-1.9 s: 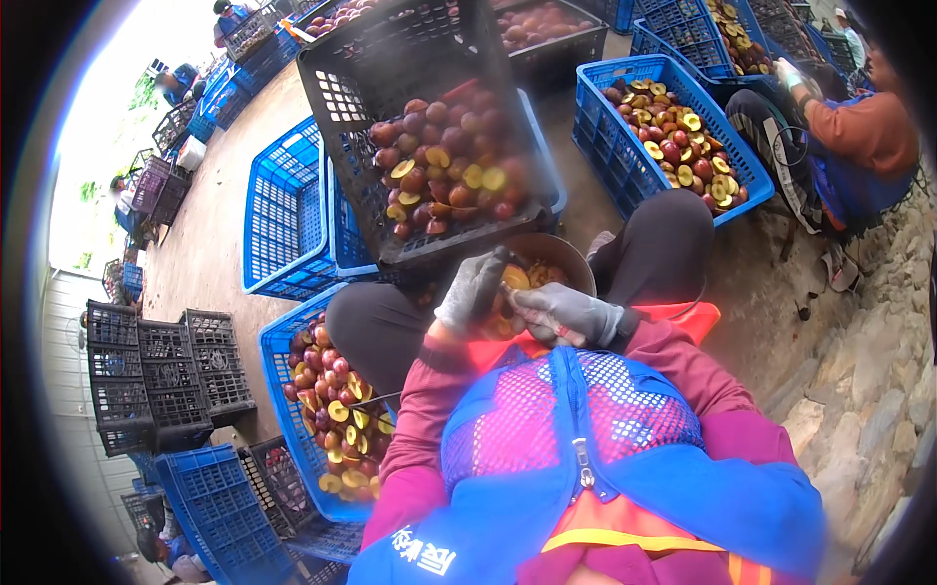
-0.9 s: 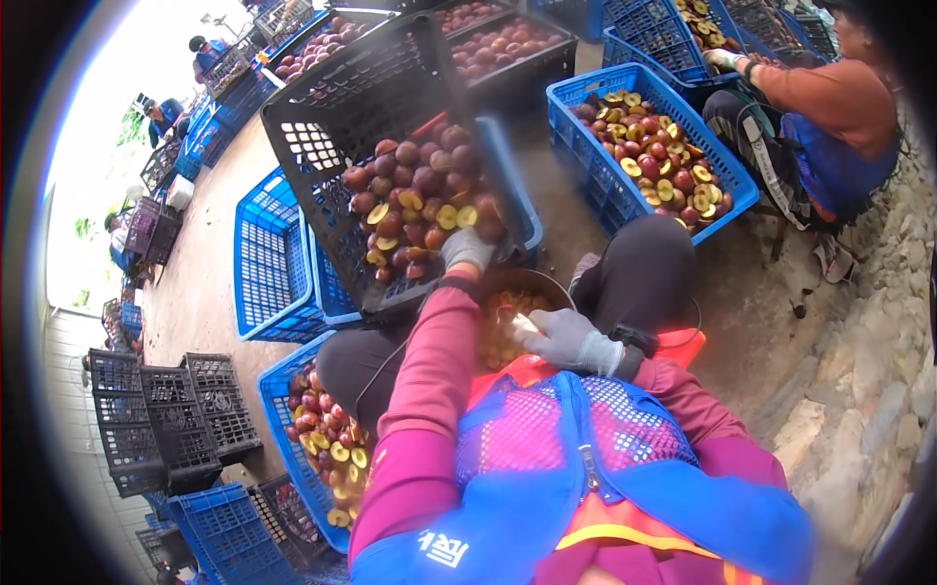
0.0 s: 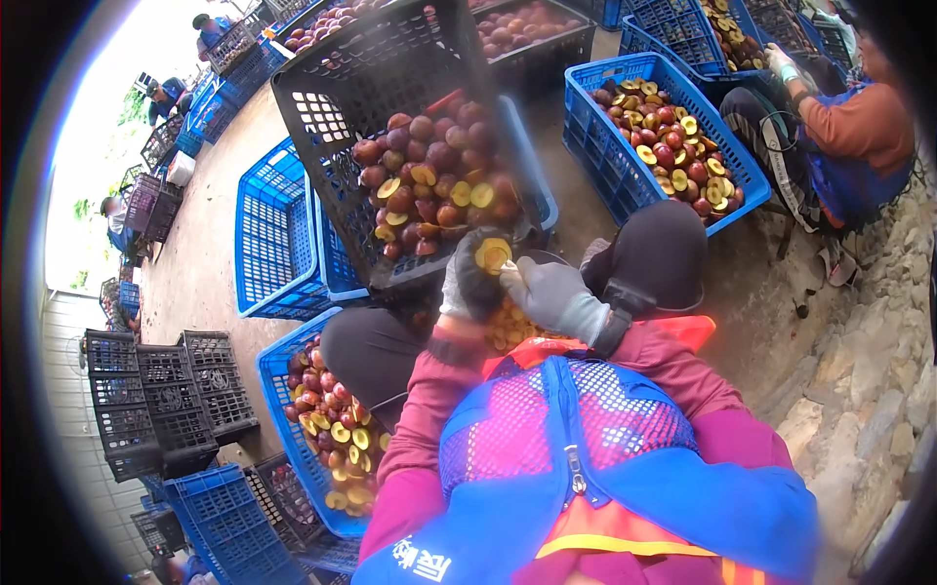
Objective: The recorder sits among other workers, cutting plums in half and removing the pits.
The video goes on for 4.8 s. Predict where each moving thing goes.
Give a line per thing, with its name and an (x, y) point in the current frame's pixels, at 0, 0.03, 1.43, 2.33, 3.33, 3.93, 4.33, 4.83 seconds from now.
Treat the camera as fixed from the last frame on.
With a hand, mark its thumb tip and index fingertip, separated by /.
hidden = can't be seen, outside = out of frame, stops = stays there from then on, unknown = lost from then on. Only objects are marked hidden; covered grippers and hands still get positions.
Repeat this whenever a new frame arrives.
white-handled pitting tool: (509, 269) (509, 271) (507, 256) (506, 310) (530, 288) (511, 255) (508, 287) (522, 300)
plum half: (493, 254) (493, 256) (481, 275) hidden hidden hidden hidden hidden
plum half: hidden hidden (489, 239) (479, 269) hidden hidden hidden hidden
plum half: hidden hidden hidden hidden hidden (488, 242) (500, 268) (490, 247)
left hand: (508, 260)/(498, 232) (509, 261)/(498, 234) (481, 247)/(484, 225) (453, 265)/(457, 239) (465, 208)/(450, 202) (495, 233)/(509, 227) (474, 229)/(509, 256) (495, 192)/(479, 176)
right hand: (504, 284)/(522, 279) (502, 287)/(520, 282) (504, 261)/(520, 265) (498, 289)/(499, 335) (529, 297)/(535, 295) (508, 263)/(526, 267) (505, 291)/(513, 304) (522, 302)/(529, 308)

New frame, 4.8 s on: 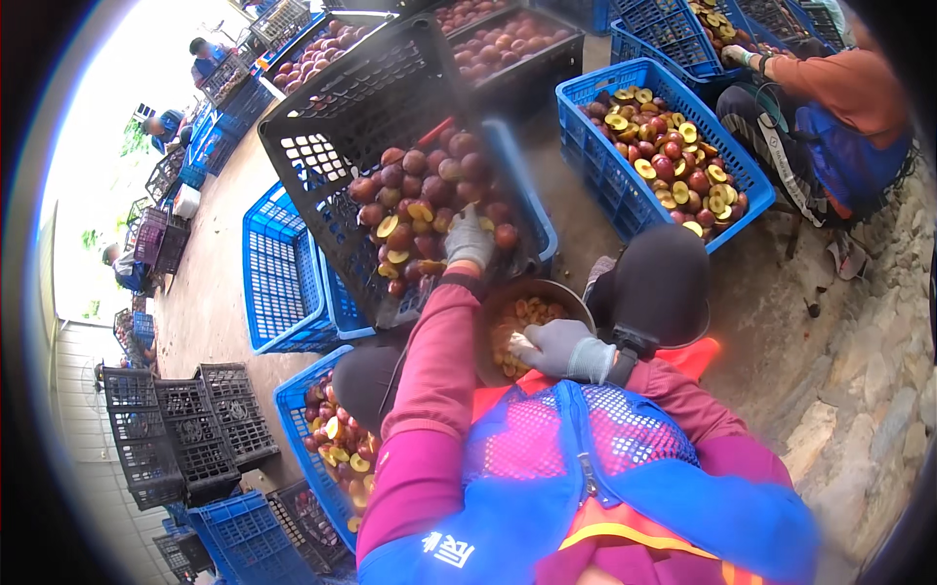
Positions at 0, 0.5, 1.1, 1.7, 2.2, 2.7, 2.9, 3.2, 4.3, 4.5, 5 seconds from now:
white-handled pitting tool: (520, 342) (536, 284) (489, 322) (506, 362) (502, 366) (512, 347) (506, 345) (526, 341) (489, 336) (490, 341) (503, 352)
plum half: (486, 291) (478, 272) (468, 359) hidden hidden hidden hidden hidden hidden hidden hidden
plum half: (485, 224) (488, 242) (467, 324) (481, 333) (476, 328) hidden hidden hidden hidden hidden hidden
left hand: (490, 227)/(474, 211) (481, 237)/(487, 229) (445, 326)/(478, 304) (473, 327)/(485, 313) (441, 314)/(474, 309) (313, 402)/(296, 408) (352, 309)/(334, 311) (431, 249)/(422, 256) (445, 303)/(470, 297) (442, 298)/(472, 299) (451, 250)/(440, 257)
right hand: (519, 347)/(528, 348) (532, 296)/(540, 290) (485, 333)/(507, 329) (503, 333)/(494, 382) (492, 353)/(491, 393) (514, 358)/(512, 359) (508, 354)/(510, 357) (525, 360)/(520, 354) (484, 352)/(504, 343) (479, 354)/(498, 357) (495, 362)/(515, 369)

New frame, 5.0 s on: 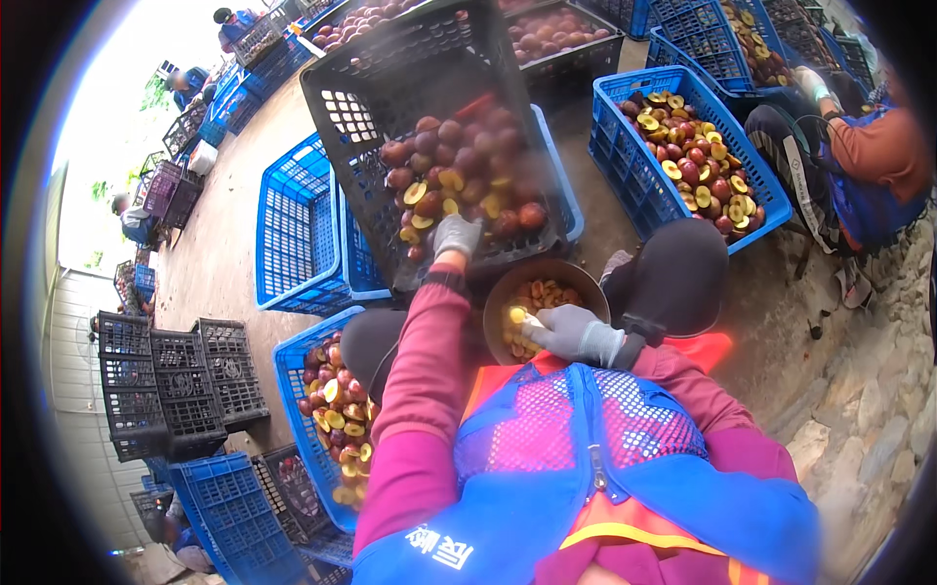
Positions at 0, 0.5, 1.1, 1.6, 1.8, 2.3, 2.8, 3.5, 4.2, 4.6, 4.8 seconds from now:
white-handled pitting tool: (530, 320) (541, 282) (534, 278) (524, 301) (518, 308) (521, 307) (509, 340) (529, 322) (529, 255) (505, 287) (503, 292)
plum half: hidden hidden (478, 292) (491, 333) (493, 332) hidden hidden hidden hidden hidden hidden
plum half: hidden hidden (485, 254) (499, 291) (501, 296) (511, 292) (473, 283) hidden hidden hidden hidden
plum half: hidden hidden hidden hidden hidden hidden hidden hidden (478, 230) (484, 272) (484, 277)
left hand: (484, 219)/(470, 225) (495, 232)/(473, 231) (480, 267)/(487, 242) (487, 298)/(500, 274) (482, 301)/(498, 278) (493, 285)/(514, 279) (443, 285)/(466, 271) (452, 238)/(432, 236) (477, 239)/(483, 218) (478, 265)/(489, 247) (485, 266)/(490, 256)
right hand: (522, 328)/(538, 340) (537, 296)/(547, 291) (534, 293)/(535, 282) (520, 311)/(536, 308) (515, 318)/(531, 315) (515, 316)/(523, 320) (508, 333)/(513, 369) (531, 330)/(541, 330) (532, 267)/(531, 258) (502, 293)/(517, 296) (497, 300)/(513, 306)

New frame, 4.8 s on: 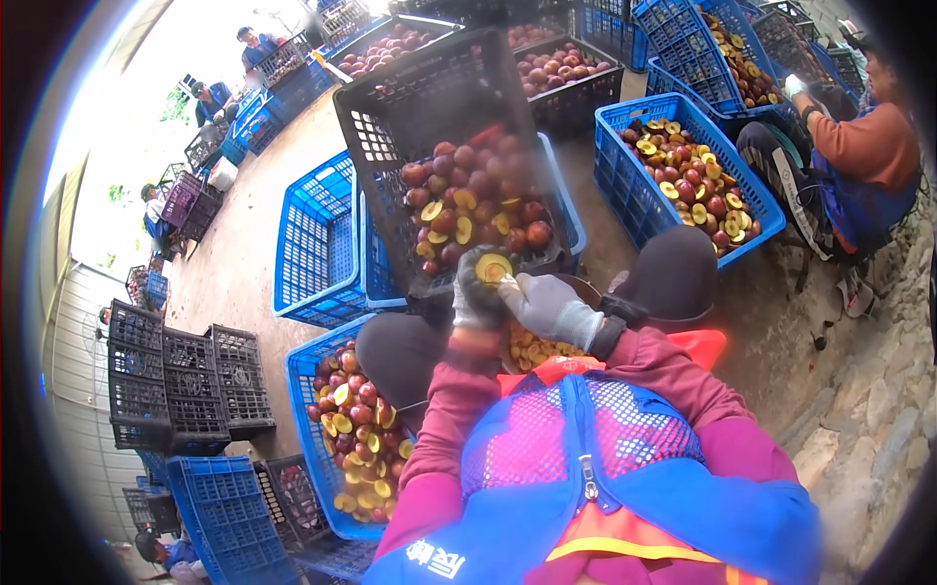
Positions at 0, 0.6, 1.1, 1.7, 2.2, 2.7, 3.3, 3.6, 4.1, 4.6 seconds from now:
white-handled pitting tool: (509, 284) (543, 324) (541, 265) (521, 277) (532, 310) (537, 339) (506, 308) (507, 304) (507, 293) (504, 317)
plum half: (493, 269) hidden hidden (504, 303) hidden hidden (412, 354) (493, 326) (418, 353) (478, 337)
plum half: hidden (505, 219) (505, 238) (506, 264) (516, 296) (526, 315) (405, 320) (490, 292) (406, 324) (474, 307)
left hand: (494, 258)/(499, 252) (502, 222)/(492, 212) (513, 239)/(503, 222) (497, 265)/(513, 254) (506, 272)/(517, 270) (522, 296)/(535, 290) (393, 316)/(407, 310) (467, 274)/(491, 283) (408, 308)/(411, 307) (451, 292)/(467, 300)
right hand: (504, 288)/(519, 298) (530, 329)/(547, 334) (539, 272)/(543, 272) (519, 287)/(527, 290) (539, 289)/(532, 332) (536, 316)/(534, 361) (504, 323)/(508, 326) (505, 308)/(518, 323) (509, 307)/(515, 315) (510, 321)/(524, 330)

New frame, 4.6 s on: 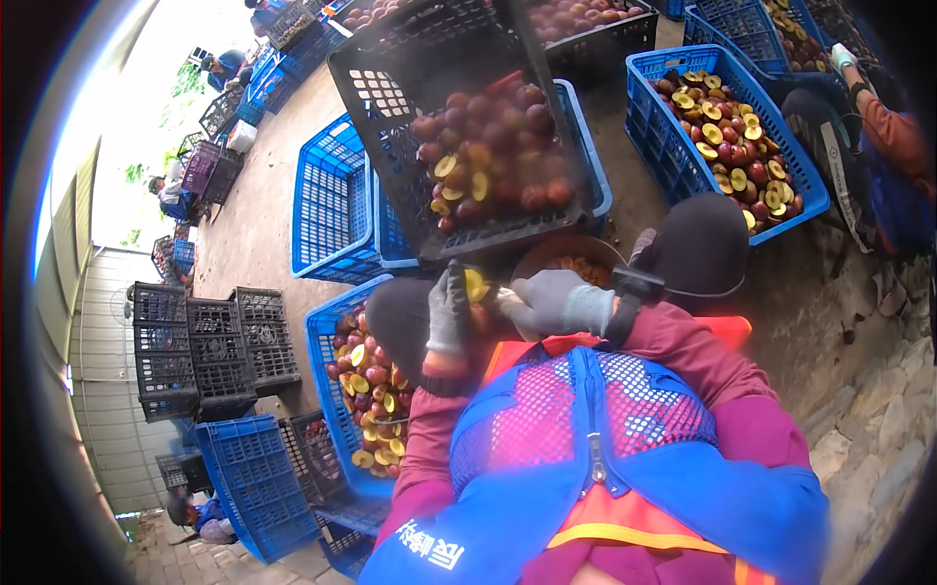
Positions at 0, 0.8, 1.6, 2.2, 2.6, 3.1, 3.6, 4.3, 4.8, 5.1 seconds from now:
white-handled pitting tool: (507, 295) (537, 304) (457, 420) (538, 197) (509, 239) (480, 293) (488, 337) (538, 283) (500, 228) (498, 266)
plum half: (479, 316) (407, 335) hidden hidden hidden hidden hidden hidden hidden hidden
plum half: (474, 284) (392, 302) hidden hidden hidden hidden hidden hidden hidden hidden
plum half: hidden hidden hidden (543, 150) (477, 227) (465, 280) (463, 301) (465, 276) (466, 259) (450, 315)
plum half: hidden hidden hidden hidden hidden hidden hidden hidden (468, 213) (454, 271)
left hand: (448, 269)/(469, 274) (382, 294)/(392, 291) (520, 164)/(502, 166) (545, 152)/(540, 146) (480, 217)/(490, 207) (473, 277)/(467, 262) (448, 258)/(477, 288) (483, 193)/(482, 177) (453, 218)/(471, 198) (440, 285)/(462, 249)
right hand: (511, 302)/(530, 309) (535, 316)/(557, 315) (517, 359)/(541, 339) (556, 221)/(562, 217) (505, 249)/(523, 250) (474, 306)/(498, 300) (477, 315)/(479, 351) (534, 287)/(553, 292) (497, 230)/(506, 237) (493, 275)/(509, 278)

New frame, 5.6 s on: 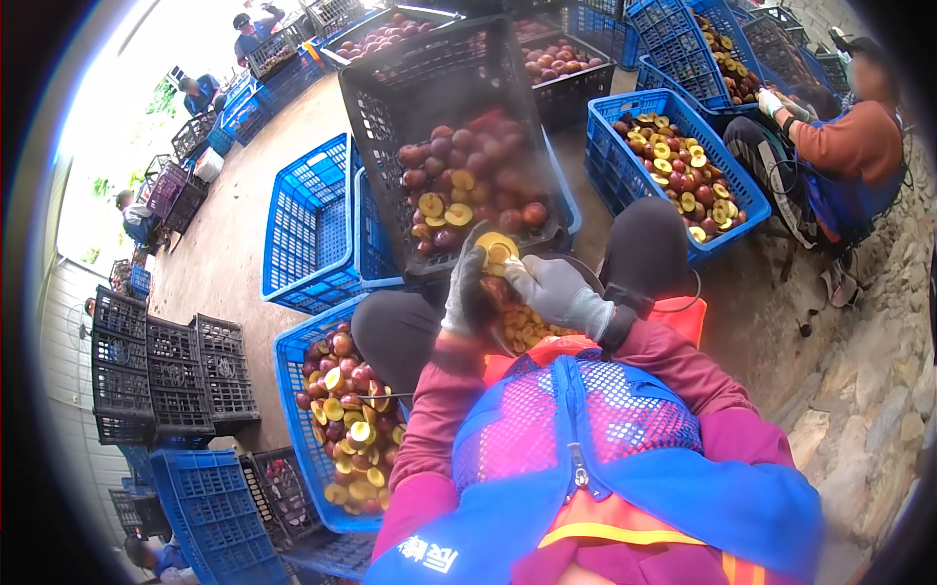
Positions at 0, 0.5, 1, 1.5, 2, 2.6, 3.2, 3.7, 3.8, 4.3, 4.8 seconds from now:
white-handled pitting tool: (514, 265) (517, 300) (517, 294) (529, 286) (550, 260) (517, 224) (522, 252) (514, 270) (525, 262) (539, 199) (505, 240)
plum half: (495, 288) (474, 291) (456, 294) hidden hidden hidden hidden hidden hidden hidden hidden
plum half: (496, 253) (501, 266) (445, 259) hidden hidden hidden hidden hidden hidden hidden hidden
plum half: (458, 214) (458, 214) (458, 214) (458, 214) (464, 209) (500, 211) (507, 240) (483, 215) (484, 212) (487, 197) (489, 269)
plum half: hidden hidden hidden hidden hidden (464, 172) (464, 172) (464, 172) (461, 167) (492, 164) (483, 231)
left hand: (476, 250)/(497, 234) (491, 253)/(502, 249) (415, 247)/(445, 253) (371, 247)/(344, 243) (470, 209)/(454, 201) (511, 217)/(498, 188) (491, 221)/(512, 217) (483, 190)/(485, 184) (474, 181)/(466, 166) (489, 166)/(484, 161) (461, 226)/(492, 218)
right hand: (509, 274)/(523, 281) (511, 285)/(520, 316) (517, 295)/(514, 318) (530, 287)/(536, 299) (545, 272)/(546, 270) (516, 230)/(530, 237) (517, 258)/(533, 265) (513, 275)/(514, 296) (522, 267)/(527, 281) (532, 206)/(536, 211) (507, 246)/(516, 249)

